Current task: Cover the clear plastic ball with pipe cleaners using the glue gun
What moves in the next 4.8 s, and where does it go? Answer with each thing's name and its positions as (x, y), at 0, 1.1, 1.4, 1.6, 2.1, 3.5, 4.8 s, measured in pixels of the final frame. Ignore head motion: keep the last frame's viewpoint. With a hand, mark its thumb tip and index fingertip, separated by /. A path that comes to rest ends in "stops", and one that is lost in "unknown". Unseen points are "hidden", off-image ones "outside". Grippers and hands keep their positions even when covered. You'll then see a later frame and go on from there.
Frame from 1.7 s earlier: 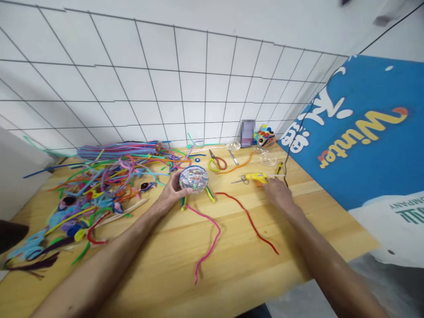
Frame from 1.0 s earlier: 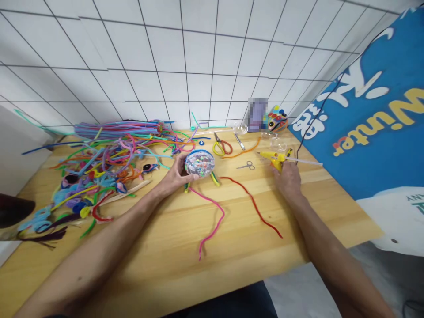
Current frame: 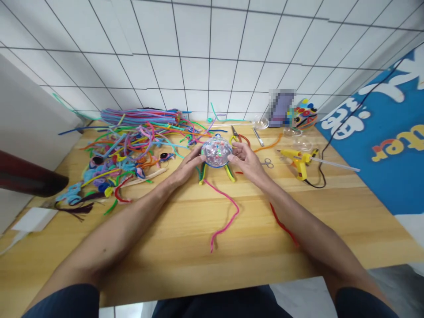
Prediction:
left hand: (205, 157)/(210, 145) (216, 172)/(207, 144) (217, 175)/(209, 145) (217, 175)/(207, 145) (218, 175)/(209, 148) (217, 174)/(207, 150) (205, 159)/(211, 146)

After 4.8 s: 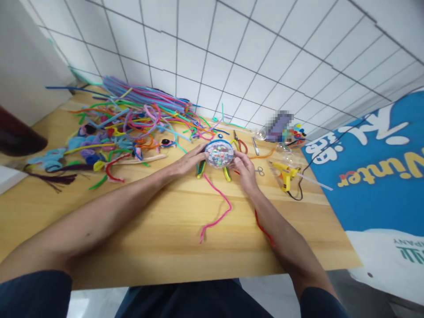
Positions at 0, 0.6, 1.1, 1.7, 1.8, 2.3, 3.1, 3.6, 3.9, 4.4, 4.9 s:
clear plastic ball with colorful filling and blue pipe cleaner bands: (219, 153) (218, 154) (218, 156) (217, 158) (218, 157) (218, 157) (219, 160) (216, 161) (220, 162) stops
yellow hot glue gun: (285, 171) (285, 171) (285, 171) (285, 171) (285, 171) (285, 171) (285, 171) (285, 171) (287, 171) (289, 163) (245, 184)
left hand: (210, 154)/(215, 143) (209, 155)/(213, 144) (210, 158)/(213, 146) (216, 170)/(212, 146) (218, 171)/(212, 146) (219, 171)/(214, 146) (218, 175)/(216, 148) (216, 176)/(216, 148) (220, 178)/(220, 149) (220, 180)/(222, 149) (222, 182)/(223, 150)
right hand: (235, 157)/(232, 152) (232, 158)/(228, 154) (231, 160)/(229, 155) (230, 162)/(229, 157) (230, 162)/(229, 157) (225, 167)/(231, 151) (266, 173)/(266, 173) (266, 181)/(267, 184) (283, 178)/(290, 179) (279, 167)/(277, 165) (248, 186)/(242, 170)

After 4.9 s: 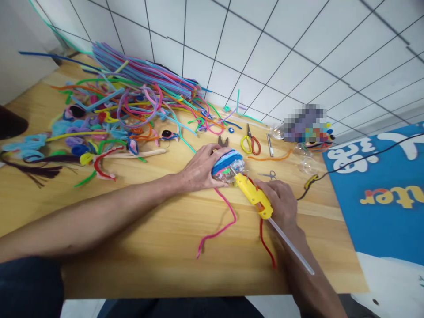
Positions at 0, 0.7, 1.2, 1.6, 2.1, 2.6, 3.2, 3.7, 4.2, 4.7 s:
yellow hot glue gun: (254, 196) (251, 199) (269, 191) (309, 165) (257, 200) (256, 198) (255, 201) (255, 200) (258, 204) (273, 191)
right hand: (257, 198)/(253, 179) (255, 197)/(254, 181) (266, 190)/(264, 179) (294, 171)/(288, 166) (259, 200)/(258, 182) (260, 194)/(258, 180) (259, 196)/(255, 182) (256, 198)/(256, 182) (261, 201)/(260, 185) (274, 195)/(274, 179)

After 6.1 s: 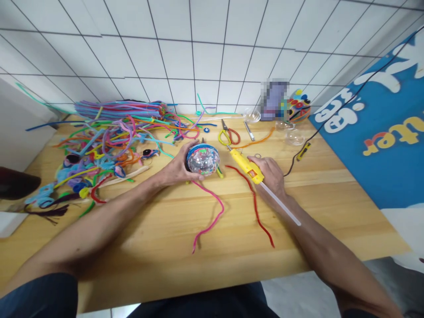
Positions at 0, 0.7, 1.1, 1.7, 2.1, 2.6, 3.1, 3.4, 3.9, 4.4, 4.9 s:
left hand: (204, 181)/(199, 141) (200, 158)/(197, 141) (201, 159)/(198, 141) (204, 178)/(198, 143) (202, 185)/(200, 144) (203, 181)/(203, 143) (202, 171)/(192, 140) (198, 167)/(191, 140) (203, 171)/(196, 140) (204, 172)/(197, 143) (199, 163)/(199, 142)

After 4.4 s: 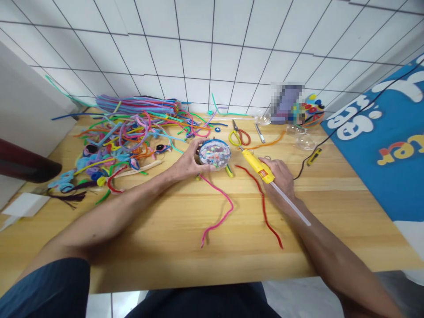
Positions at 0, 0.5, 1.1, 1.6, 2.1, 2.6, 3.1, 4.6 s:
left hand: (215, 170)/(210, 141) (211, 161)/(210, 141) (214, 158)/(211, 142) (215, 180)/(212, 142) (215, 179)/(210, 141) (216, 177)/(208, 144) (215, 180)/(208, 141) (215, 162)/(209, 141)

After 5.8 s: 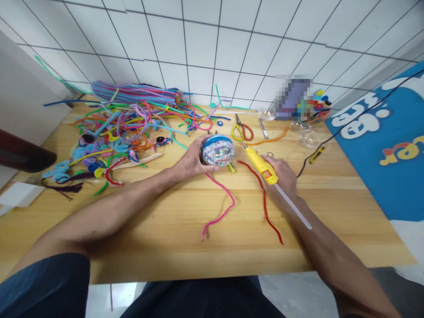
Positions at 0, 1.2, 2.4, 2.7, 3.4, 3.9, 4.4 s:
clear plastic ball with colorful filling and blue pipe cleaner bands: (218, 150) (218, 150) (216, 151) (217, 151) (212, 135) (213, 136) (214, 139)
yellow hot glue gun: (262, 166) (260, 169) (266, 159) stops
left hand: (219, 171)/(213, 137) (219, 171)/(215, 134) (211, 156)/(212, 134) (214, 167)/(213, 136) (213, 154)/(199, 127) (213, 154)/(201, 128) (216, 158)/(204, 130)

